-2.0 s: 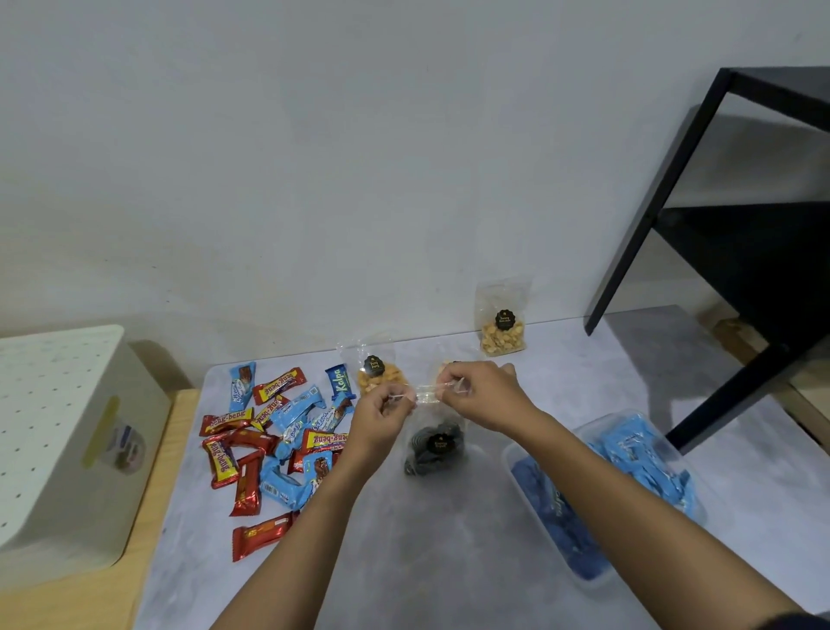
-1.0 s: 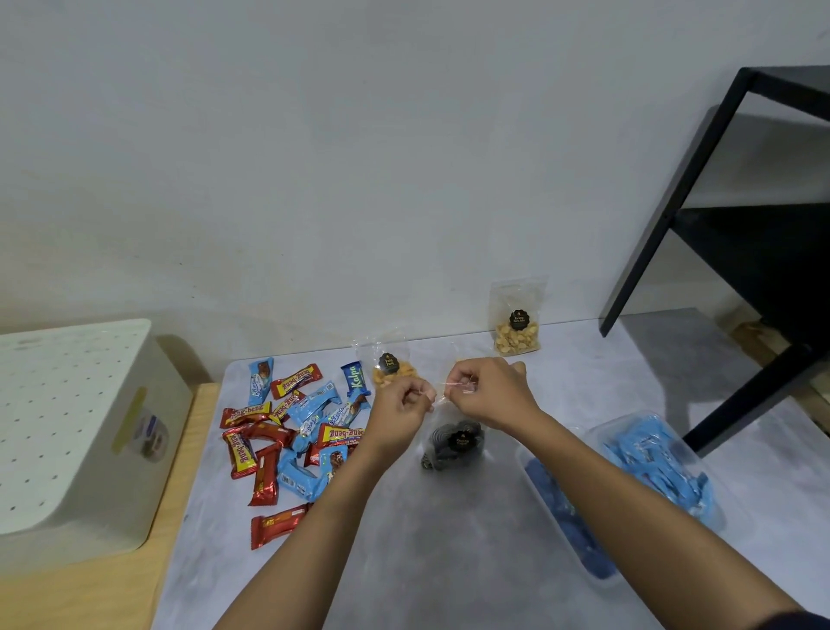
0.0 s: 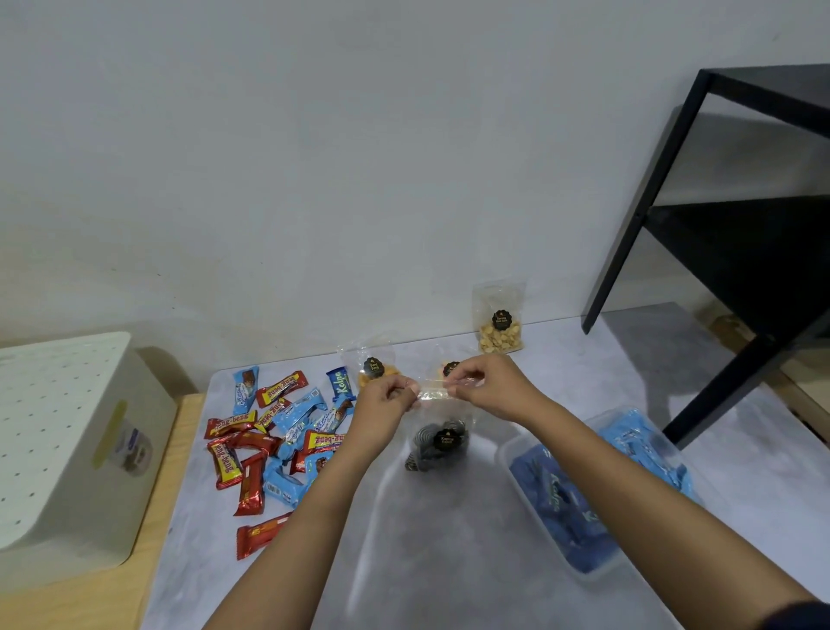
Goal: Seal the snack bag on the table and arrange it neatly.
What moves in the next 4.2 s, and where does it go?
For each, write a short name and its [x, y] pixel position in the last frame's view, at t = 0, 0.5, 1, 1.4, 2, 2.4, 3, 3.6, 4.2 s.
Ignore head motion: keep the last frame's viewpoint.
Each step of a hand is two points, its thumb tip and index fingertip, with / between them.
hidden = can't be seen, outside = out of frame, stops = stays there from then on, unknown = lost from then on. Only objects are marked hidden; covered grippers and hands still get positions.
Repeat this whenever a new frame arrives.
clear bag of dark snacks: [438, 433] [448, 430] [453, 424] [446, 421] [445, 427] [443, 427] [445, 414] [489, 348] [527, 321]
left hand: [414, 387]/[419, 392] [428, 385]/[429, 387] [427, 378]/[425, 372] [432, 370]/[440, 391] [435, 388]/[440, 391] [434, 390]/[441, 394] [434, 382]/[431, 375] [487, 365]/[451, 320] [524, 341]/[492, 297]
right hand: [449, 388]/[445, 387] [469, 388]/[459, 379] [483, 376]/[465, 377] [460, 378]/[452, 379] [450, 386]/[453, 395] [453, 381]/[455, 394] [465, 385]/[456, 374] [518, 325]/[512, 303] [542, 295]/[538, 280]

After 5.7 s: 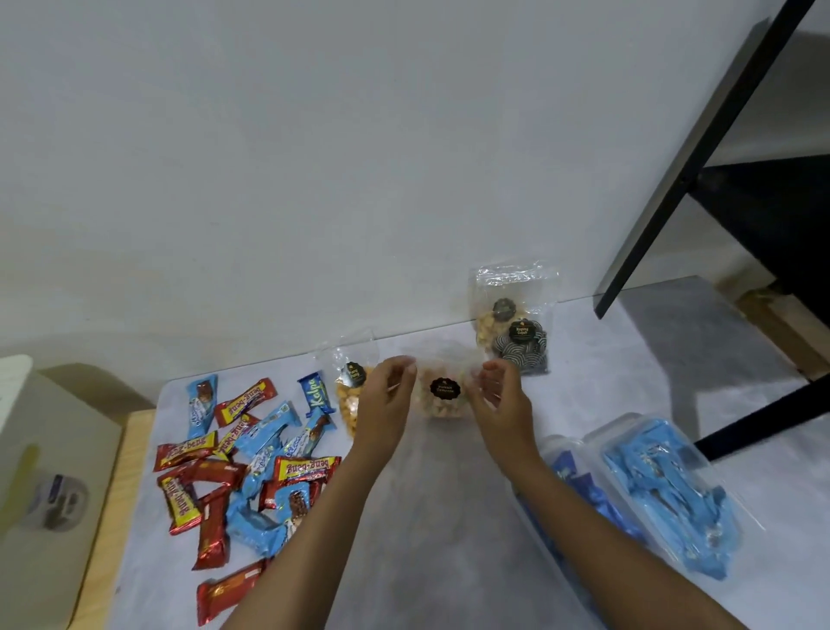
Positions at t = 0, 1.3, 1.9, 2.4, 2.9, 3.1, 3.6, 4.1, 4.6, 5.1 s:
clear bag of pastel snacks: [444, 388] [426, 455] [433, 444] [407, 436] [429, 435] [425, 436] [427, 447] [429, 450] [409, 433] [423, 434]
left hand: [411, 366]/[417, 360] [393, 418]/[398, 413] [382, 394]/[390, 397] [379, 361]/[392, 374] [406, 364]/[413, 370] [409, 363]/[418, 371] [415, 369]/[424, 377] [417, 370]/[433, 386] [386, 353]/[396, 367] [421, 401]/[413, 369]
right hand: [462, 380]/[479, 366] [476, 413]/[468, 418] [482, 386]/[475, 395] [429, 383]/[431, 381] [450, 367]/[452, 379] [435, 369]/[436, 377] [429, 366]/[436, 383] [433, 366]/[438, 382] [445, 382]/[445, 381] [460, 357]/[456, 370]

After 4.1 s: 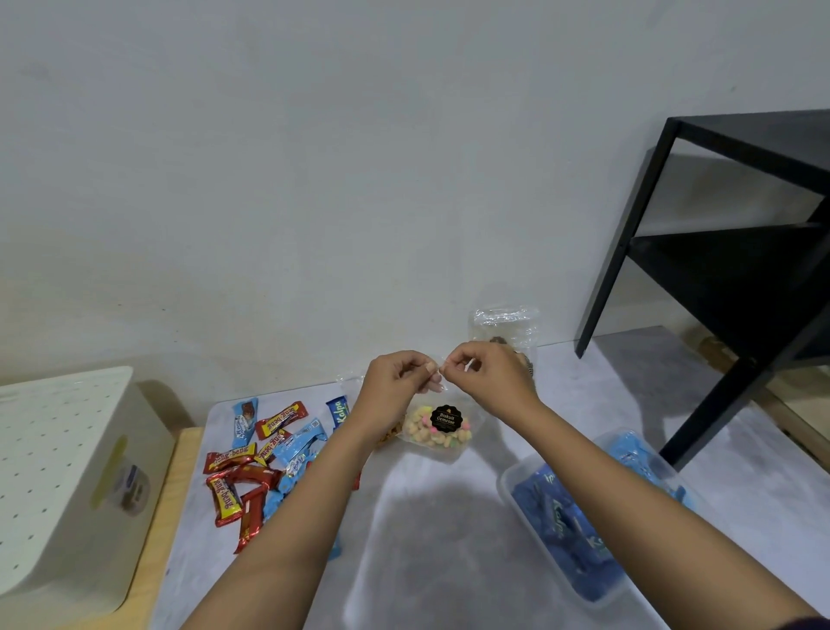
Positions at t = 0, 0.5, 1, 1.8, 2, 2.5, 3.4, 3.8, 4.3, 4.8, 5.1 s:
clear bag of pastel snacks: [440, 418] [425, 409] [435, 409] [438, 403] [448, 393] [446, 401] [452, 412] [452, 411] [457, 424] [436, 435] [442, 433]
left hand: [431, 366]/[443, 374] [409, 355]/[416, 363] [433, 389]/[427, 368] [423, 370]/[427, 361] [418, 356]/[427, 353] [428, 358]/[434, 358] [445, 362]/[450, 363] [445, 363]/[450, 366] [452, 376]/[458, 380] [426, 391]/[430, 392] [428, 390]/[430, 390]
right hand: [442, 361]/[445, 373] [451, 375]/[450, 376] [461, 356]/[458, 363] [479, 357]/[481, 359] [486, 352]/[487, 354] [475, 359]/[474, 364] [465, 367]/[469, 371] [464, 367]/[462, 371] [462, 376]/[471, 383] [479, 409]/[474, 405] [478, 406]/[471, 405]

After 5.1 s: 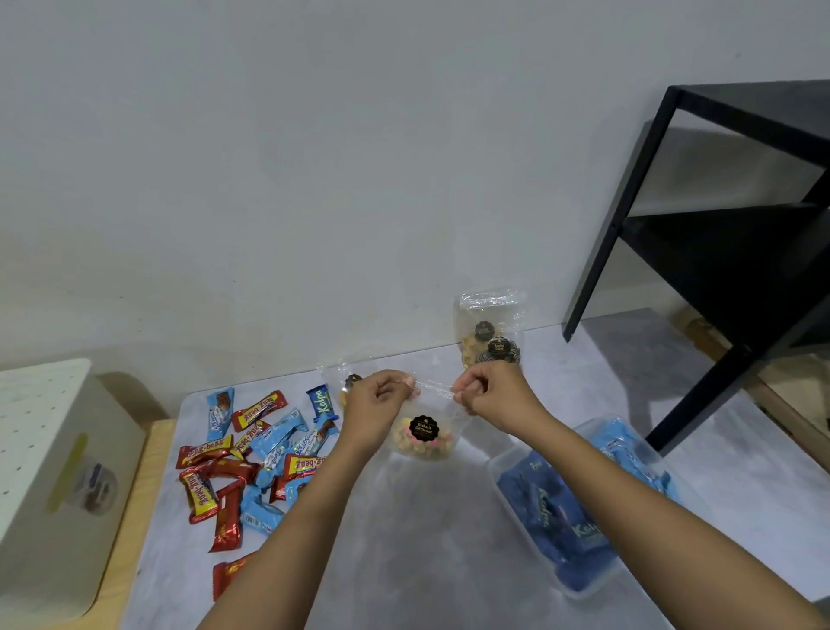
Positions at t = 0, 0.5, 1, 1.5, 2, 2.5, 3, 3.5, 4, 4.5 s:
clear bag of pastel snacks: [425, 426] [444, 445] [434, 461] [433, 464] [426, 442] [427, 400] [426, 352] [426, 342] stops
left hand: [411, 381]/[413, 381] [428, 409]/[431, 423] [433, 421]/[440, 430] [430, 426]/[439, 434] [426, 399]/[437, 406] [446, 403]/[399, 357] [428, 361]/[392, 321] [409, 354]/[383, 323] [326, 364]/[318, 366] [331, 367]/[335, 365]
right hand: [463, 397]/[455, 397] [447, 433]/[442, 431] [442, 428]/[443, 434] [445, 423]/[445, 435] [443, 419]/[440, 399] [455, 359]/[443, 350] [446, 310]/[441, 311] [441, 305]/[437, 300] [367, 362]/[373, 347] [388, 362]/[387, 354]

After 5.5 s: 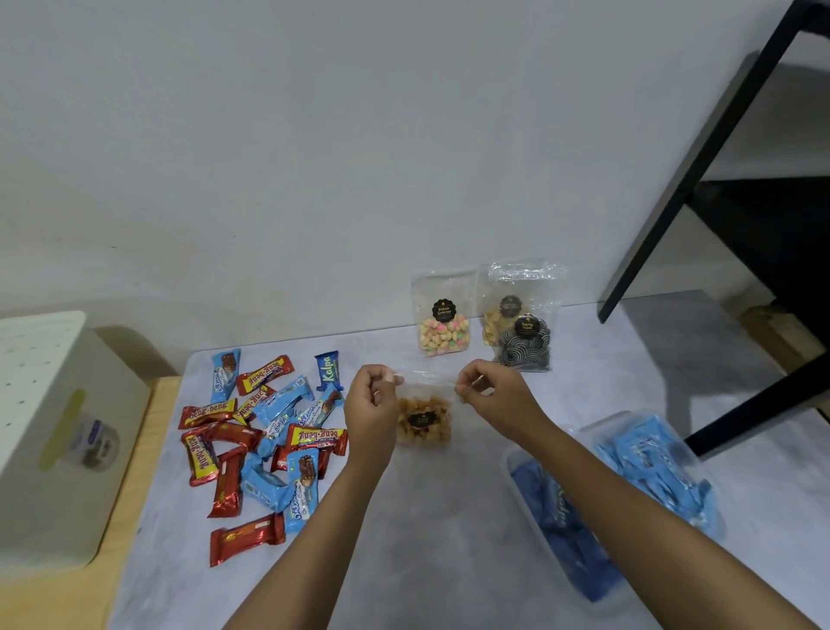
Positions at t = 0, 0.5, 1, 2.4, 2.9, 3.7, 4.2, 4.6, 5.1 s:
clear bag of orange snacks: [423, 412] [425, 419] [428, 424] [448, 439] [448, 441] [452, 448] [428, 437] stops
left hand: [387, 375]/[395, 376] [389, 384]/[399, 383] [393, 388]/[402, 386] [417, 403]/[426, 403] [422, 406]/[430, 405] [427, 408]/[437, 410] [419, 395]/[428, 401] [418, 392]/[424, 394] [411, 392]/[417, 398]
right hand: [459, 388]/[461, 391] [448, 396]/[452, 400] [449, 401]/[460, 406] [452, 398]/[455, 408] [446, 403]/[448, 411] [444, 401]/[445, 410] [454, 400]/[445, 402] [464, 393]/[443, 392] [455, 410]/[446, 411]

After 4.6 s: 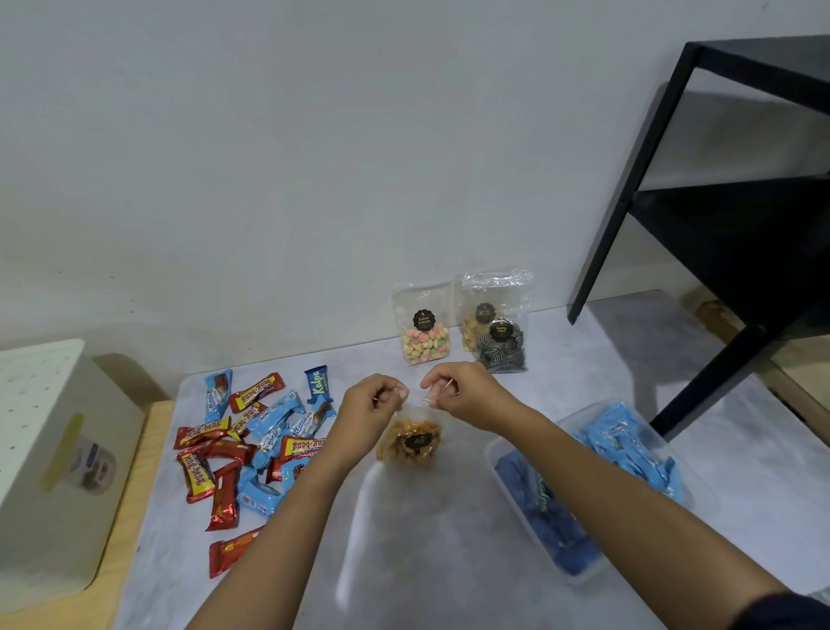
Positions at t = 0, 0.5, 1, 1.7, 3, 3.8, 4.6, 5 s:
clear bag of orange snacks: [411, 434] [415, 436] [420, 441] [414, 444] [423, 433] [428, 354] [431, 337] [434, 335]
left hand: [402, 392]/[408, 394] [396, 393]/[402, 398] [411, 397]/[411, 417] [403, 408]/[411, 418] [420, 405]/[408, 393] [439, 386]/[397, 333] [441, 363]/[400, 315] [414, 335]/[385, 306]
right hand: [445, 390]/[426, 391] [438, 407]/[429, 408] [423, 407]/[424, 415] [421, 415]/[419, 421] [440, 430]/[429, 392] [446, 321]/[438, 308] [455, 304]/[440, 291] [455, 303]/[438, 283]

